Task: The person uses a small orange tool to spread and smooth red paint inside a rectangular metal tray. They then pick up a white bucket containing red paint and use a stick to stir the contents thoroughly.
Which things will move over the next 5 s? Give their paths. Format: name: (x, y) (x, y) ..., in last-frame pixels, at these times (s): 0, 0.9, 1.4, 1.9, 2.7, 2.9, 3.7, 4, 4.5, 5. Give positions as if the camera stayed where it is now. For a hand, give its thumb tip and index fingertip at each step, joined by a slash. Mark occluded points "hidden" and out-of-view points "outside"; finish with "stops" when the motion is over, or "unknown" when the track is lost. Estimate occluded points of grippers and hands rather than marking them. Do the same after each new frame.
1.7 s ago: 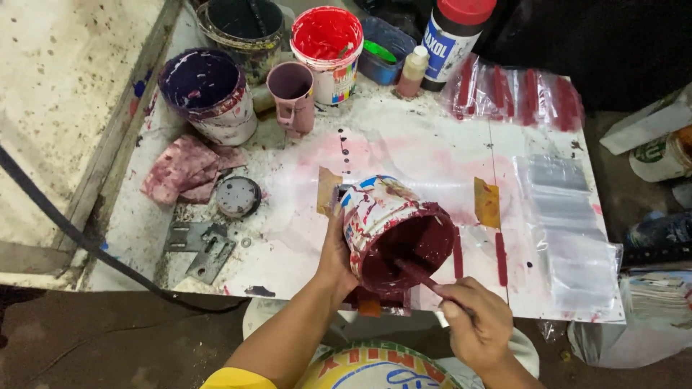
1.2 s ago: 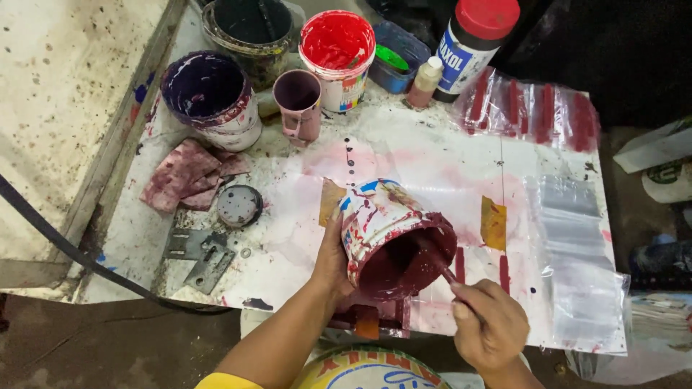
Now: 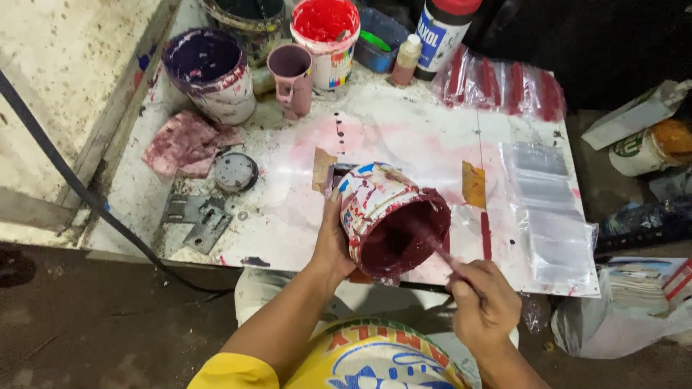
paint-covered stirring stick: (447, 257) (436, 268) (433, 268) (445, 258) (425, 269) (440, 256) (430, 264) (421, 269) (411, 279) (427, 262)
right hand: (460, 281)/(456, 265) (462, 293)/(452, 279) (441, 282)/(434, 270) (457, 283)/(452, 268) (434, 284)/(426, 272) (447, 276)/(445, 262) (438, 285)/(437, 273) (428, 287)/(426, 275) (428, 304)/(420, 285) (449, 285)/(442, 271)

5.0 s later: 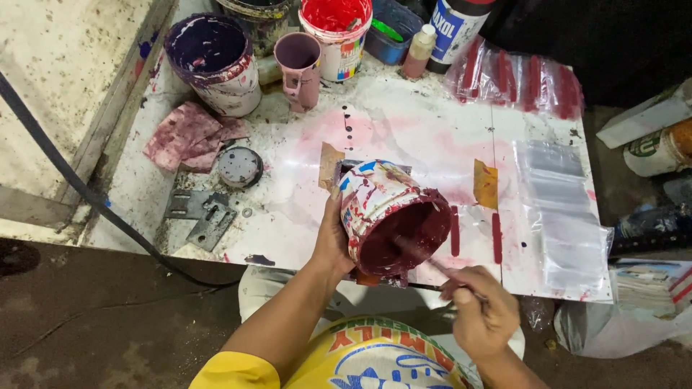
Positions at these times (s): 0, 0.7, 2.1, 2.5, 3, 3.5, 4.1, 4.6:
right hand: (460, 291)/(452, 275) (458, 285)/(455, 269) (451, 280)/(441, 265) (449, 287)/(447, 272) (453, 294)/(445, 283) (464, 287)/(457, 271) (455, 287)/(443, 271) (450, 279)/(447, 263)

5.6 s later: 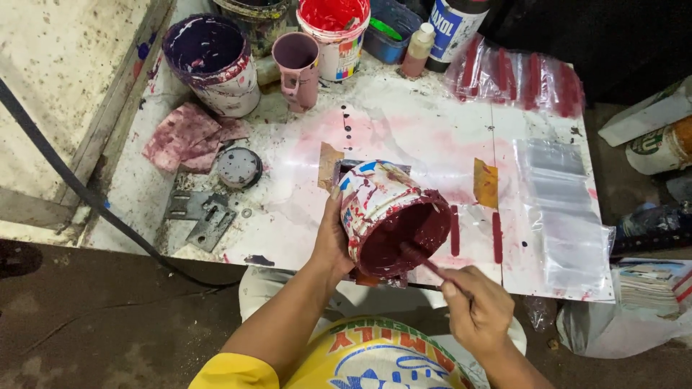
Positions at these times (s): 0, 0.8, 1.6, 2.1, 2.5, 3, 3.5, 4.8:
paint-covered stirring stick: (435, 269) (449, 256) (435, 272) (450, 258) (426, 275) (433, 272) (442, 268) (443, 267)
right hand: (446, 284)/(441, 271) (462, 280)/(461, 265) (451, 292)/(443, 278) (454, 279)/(453, 263) (434, 293)/(429, 277) (439, 296)/(436, 277) (454, 293)/(455, 277) (461, 289)/(453, 272)

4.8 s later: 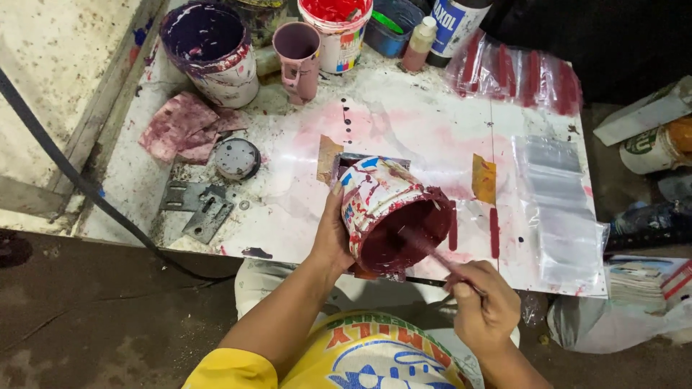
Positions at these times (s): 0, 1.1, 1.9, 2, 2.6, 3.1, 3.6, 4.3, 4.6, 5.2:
white bucket of dark red paint: (395, 215) (396, 215) (386, 208) (383, 208) (336, 189) stops
paint-covered stirring stick: (443, 261) (433, 266) (438, 261) (447, 259) (414, 224) (412, 213) (421, 210) (427, 206) (439, 205) (430, 205)
left hand: (341, 185)/(371, 183) (343, 185)/(372, 184) (334, 183)/(360, 182) (328, 181)/(358, 181) (277, 175)/(317, 164) (280, 178)/(316, 174) (280, 179)/(317, 176) (280, 174)/(317, 171) (281, 179)/(317, 169) (276, 174)/(314, 171)
right hand: (460, 284)/(453, 267) (442, 281)/(436, 268) (470, 292)/(461, 275) (491, 300)/(482, 277) (468, 264)/(458, 245) (466, 229)/(457, 220) (482, 229)/(473, 220) (492, 226)/(484, 218) (510, 227)/(496, 221) (490, 221)/(481, 215)

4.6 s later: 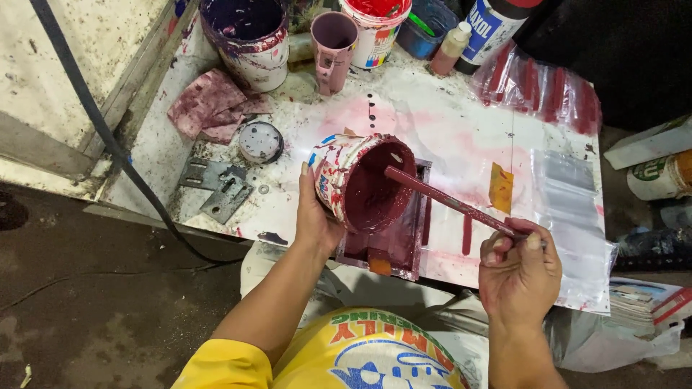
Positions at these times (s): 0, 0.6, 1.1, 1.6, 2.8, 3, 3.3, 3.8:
white bucket of dark red paint: (362, 183) (362, 182) (334, 172) stops
paint-covered stirring stick: (461, 206) (449, 206) (461, 193) (443, 202) (431, 204) stops
left hand: (306, 166)/(340, 160) (303, 160)/(337, 162) (273, 160)/(310, 152) (267, 159)/(303, 151) (272, 163)/(307, 154) stops
right hand: (532, 234)/(517, 227) (509, 226)/(500, 220) (530, 223)/(522, 216) (479, 219)/(474, 211) (456, 217)/(451, 212) (456, 217)/(452, 211) (457, 219)/(454, 213) (461, 222)/(457, 215)

